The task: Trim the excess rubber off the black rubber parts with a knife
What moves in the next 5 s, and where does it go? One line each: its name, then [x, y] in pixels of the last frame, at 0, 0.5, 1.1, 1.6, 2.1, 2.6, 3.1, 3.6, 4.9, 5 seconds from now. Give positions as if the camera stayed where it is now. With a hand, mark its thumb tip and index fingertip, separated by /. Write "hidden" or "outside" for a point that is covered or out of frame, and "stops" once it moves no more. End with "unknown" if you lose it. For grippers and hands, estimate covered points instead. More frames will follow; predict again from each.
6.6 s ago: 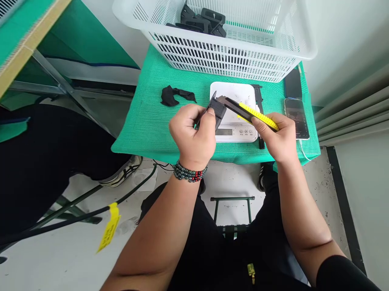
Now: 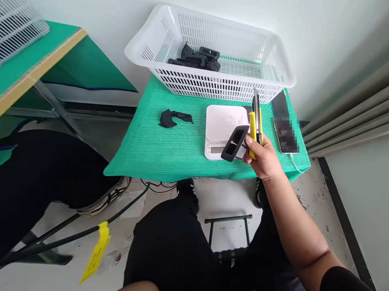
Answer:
yellow and black utility knife: [256, 123] [255, 122] [260, 118] [250, 100] [248, 93] [242, 104] [246, 130] [248, 134] [220, 120] [221, 119]
black rectangular rubber part: [235, 143] [235, 142] [239, 135] [234, 118] [231, 114] [224, 113] [228, 129] [226, 131] [215, 112] [216, 111]
right hand: [245, 137]/[250, 139] [243, 135]/[250, 138] [248, 130]/[253, 135] [237, 114]/[244, 121] [236, 103]/[240, 109] [231, 119]/[241, 124] [251, 134]/[256, 148] [251, 142]/[254, 152] [272, 133]/[292, 120] [273, 133]/[292, 121]

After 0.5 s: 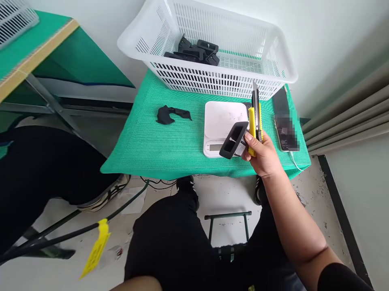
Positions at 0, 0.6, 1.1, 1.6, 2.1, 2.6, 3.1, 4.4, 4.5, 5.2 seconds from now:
yellow and black utility knife: [255, 120] [260, 115] [250, 97] [248, 89] [241, 100] [246, 128] [247, 132] [219, 117] [220, 116] [217, 111]
black rectangular rubber part: [234, 140] [238, 133] [233, 115] [230, 111] [223, 110] [227, 126] [225, 129] [214, 109] [215, 107] [211, 104]
right hand: [243, 133]/[250, 136] [248, 127]/[252, 132] [236, 111]/[243, 118] [236, 99]/[239, 106] [230, 116]/[240, 122] [251, 132]/[255, 146] [251, 140]/[254, 150] [272, 131]/[293, 118] [274, 131]/[293, 118] [274, 125]/[290, 113]

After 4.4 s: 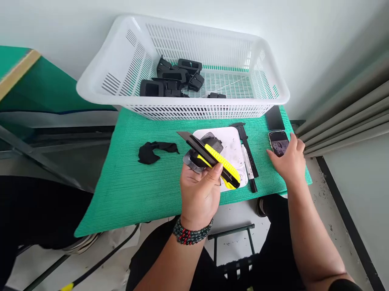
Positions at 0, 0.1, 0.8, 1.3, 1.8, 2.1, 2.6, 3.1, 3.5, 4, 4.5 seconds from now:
yellow and black utility knife: [211, 160] [213, 159] [209, 156] [229, 163] [245, 165] [244, 164] [235, 141] [230, 141] [233, 141] [241, 135] [241, 132]
black rectangular rubber part: [204, 151] [205, 150] [200, 150] [212, 164] [223, 161] [227, 157] [213, 142] [205, 143] [212, 135] [214, 134] [216, 137]
left hand: [220, 163]/[210, 142] [223, 162]/[213, 143] [221, 162]/[206, 144] [238, 171]/[221, 155] [225, 174]/[226, 167] [224, 171]/[228, 165] [210, 153]/[216, 152] [201, 153]/[206, 156] [209, 147]/[212, 152] [210, 144]/[215, 146] [214, 149]/[217, 149]
right hand: [270, 150]/[290, 134] [272, 149]/[290, 134] [272, 147]/[288, 132] [231, 188]/[234, 175] [248, 182]/[244, 173] [253, 180]/[247, 173] [241, 154]/[238, 150] [235, 149]/[234, 148] [240, 149]/[238, 147] [247, 144]/[243, 142] [245, 138]/[242, 137]

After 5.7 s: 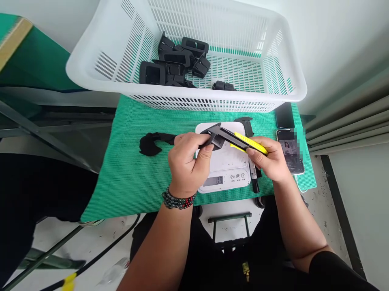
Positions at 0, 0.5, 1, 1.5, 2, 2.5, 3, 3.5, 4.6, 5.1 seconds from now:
yellow and black utility knife: [239, 141] [241, 133] [244, 131] [241, 134] [239, 152] [249, 160] [250, 181] [256, 168] [251, 164] [254, 157]
black rectangular rubber part: [213, 137] [210, 144] [208, 145] [196, 130] [214, 136] [230, 159] [220, 174] [224, 196] [211, 184] [217, 180]
left hand: [212, 144]/[214, 145] [207, 148]/[212, 145] [202, 147]/[208, 145] [199, 148]/[195, 126] [225, 157]/[184, 118] [227, 174]/[212, 143] [213, 187]/[205, 167] [215, 206]/[207, 187] [196, 195]/[188, 176] [202, 192]/[196, 173]
right hand: [246, 149]/[243, 146] [245, 142]/[244, 140] [248, 140]/[244, 138] [248, 146]/[244, 142] [245, 166]/[242, 160] [255, 170]/[250, 165] [259, 198]/[252, 186] [256, 179]/[253, 173] [253, 177]/[251, 171] [252, 166]/[251, 165]

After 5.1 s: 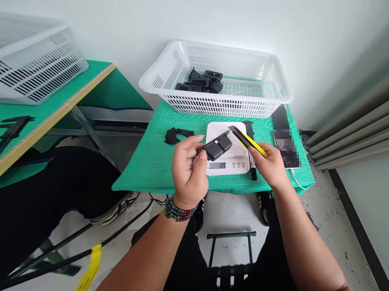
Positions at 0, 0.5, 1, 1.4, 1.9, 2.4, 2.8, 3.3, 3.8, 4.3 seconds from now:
yellow and black utility knife: [249, 142] [235, 150] [234, 155] [241, 149] [241, 148] [241, 149] [238, 153] [241, 151] stops
black rectangular rubber part: [217, 146] [209, 144] [211, 150] [213, 153] [213, 155] [213, 158] [212, 159] [212, 158] [212, 159] [209, 157]
left hand: [205, 152]/[203, 138] [217, 152]/[196, 128] [212, 153]/[202, 132] [214, 158]/[205, 136] [213, 160]/[205, 142] [213, 162]/[206, 145] [211, 160]/[204, 144] [211, 161]/[201, 145] [210, 160]/[200, 145] [208, 159]/[199, 143]
right hand: [246, 147]/[247, 151] [238, 156]/[237, 157] [238, 161]/[239, 164] [244, 156]/[243, 157] [243, 155]/[244, 158] [243, 156]/[244, 159] [242, 161]/[242, 163] [241, 158]/[242, 160] [240, 156]/[243, 159] [243, 155]/[243, 159]

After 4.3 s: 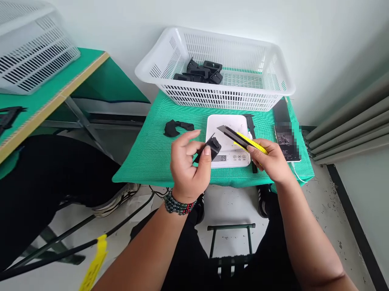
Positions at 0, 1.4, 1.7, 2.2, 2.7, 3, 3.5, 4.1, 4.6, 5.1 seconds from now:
yellow and black utility knife: [243, 141] [238, 145] [237, 144] [242, 138] [241, 136] [239, 136] [238, 134] [238, 131] [238, 133] [240, 136]
black rectangular rubber part: [210, 148] [214, 153] [217, 151] [226, 150] [226, 148] [224, 147] [224, 146] [223, 143] [224, 144] [225, 147]
left hand: [209, 150]/[200, 133] [213, 150]/[207, 139] [216, 150]/[207, 133] [238, 165]/[217, 129] [237, 163]/[218, 127] [236, 162]/[215, 126] [236, 159]/[216, 124] [236, 156]/[215, 122] [236, 157]/[214, 123] [236, 161]/[215, 126]
right hand: [245, 147]/[244, 151] [245, 154]/[244, 154] [241, 151]/[243, 158] [237, 151]/[240, 156] [236, 148]/[239, 154] [234, 148]/[237, 152] [233, 145]/[237, 152] [232, 144]/[237, 151] [233, 144]/[239, 153] [234, 149]/[241, 157]

